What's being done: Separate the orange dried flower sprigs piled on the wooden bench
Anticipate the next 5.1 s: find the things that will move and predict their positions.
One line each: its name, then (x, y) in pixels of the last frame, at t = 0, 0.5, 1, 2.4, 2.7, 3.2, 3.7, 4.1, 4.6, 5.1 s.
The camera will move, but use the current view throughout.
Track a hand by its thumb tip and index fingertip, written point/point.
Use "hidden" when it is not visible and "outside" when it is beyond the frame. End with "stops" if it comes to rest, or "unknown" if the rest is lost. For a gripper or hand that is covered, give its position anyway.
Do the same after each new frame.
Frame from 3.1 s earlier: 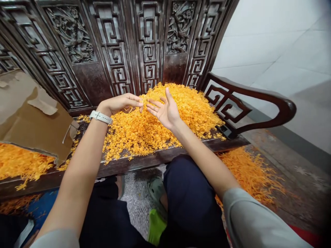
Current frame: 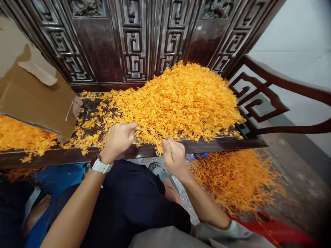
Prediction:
orange dried flower sprig: (151, 138) (80, 94) (109, 126) (114, 134) (79, 108) (108, 126) (85, 127) (78, 111) (154, 138) (277, 146)
pile of orange dried flowers: (178, 105) (178, 105) (178, 105) (178, 105) (178, 105) (178, 105) (178, 105) (178, 105) (178, 105) (168, 107)
left hand: (132, 128)/(135, 133) (88, 105)/(95, 113) (106, 114)/(110, 125) (110, 115)/(106, 124) (81, 109)/(77, 117) (101, 112)/(98, 122) (86, 117)/(78, 121) (83, 112)/(82, 114) (155, 139)/(162, 136) (107, 134)/(95, 123)
right hand: (162, 142)/(167, 154) (122, 220)/(135, 229) (121, 122)/(121, 115) (122, 125)/(123, 127) outside/(106, 247) (115, 115)/(117, 115) (105, 194)/(112, 206) (138, 114)/(131, 116) (151, 142)/(148, 142) (289, 142)/(324, 151)

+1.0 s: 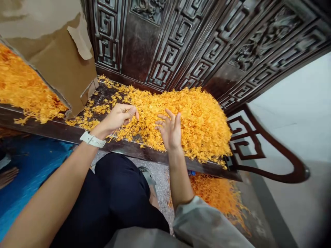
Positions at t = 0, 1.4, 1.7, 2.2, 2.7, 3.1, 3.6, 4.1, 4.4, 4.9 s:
orange dried flower sprig: (134, 118) (133, 127) (108, 90) (132, 117) (105, 110) (113, 93) (174, 145) (256, 182) hidden hidden
pile of orange dried flowers: (184, 121) (184, 121) (184, 121) (184, 121) (184, 121) (184, 121) (184, 121) (174, 119) (175, 118) (163, 116)
left hand: (138, 107)/(135, 118) (135, 108)/(132, 115) (108, 91)/(105, 98) (128, 102)/(125, 111) (109, 100)/(103, 102) (115, 96)/(116, 98) (178, 146)/(183, 145) (115, 123)/(105, 108) (140, 116)/(128, 105) (148, 100)/(137, 96)
right hand: (157, 120)/(149, 112) (148, 122)/(143, 123) (126, 235)/(121, 234) (148, 111)/(144, 112) (129, 182)/(128, 195) (168, 118)/(158, 117) (169, 147)/(164, 145) (266, 181)/(285, 195) (219, 187)/(218, 180) (194, 187)/(198, 177)

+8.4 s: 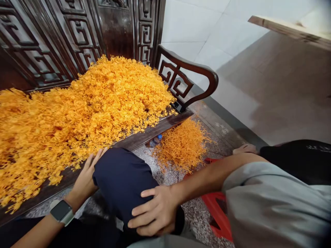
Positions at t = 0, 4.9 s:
right hand: (153, 229)/(137, 229) (128, 191)/(130, 165)

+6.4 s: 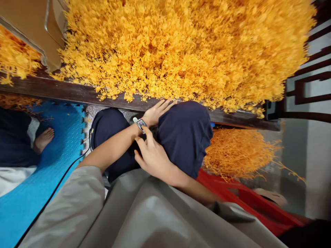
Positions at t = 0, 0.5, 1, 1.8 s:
right hand: (139, 150)/(136, 137) (136, 155)/(133, 142) (136, 156)/(132, 142) (139, 157)/(131, 142)

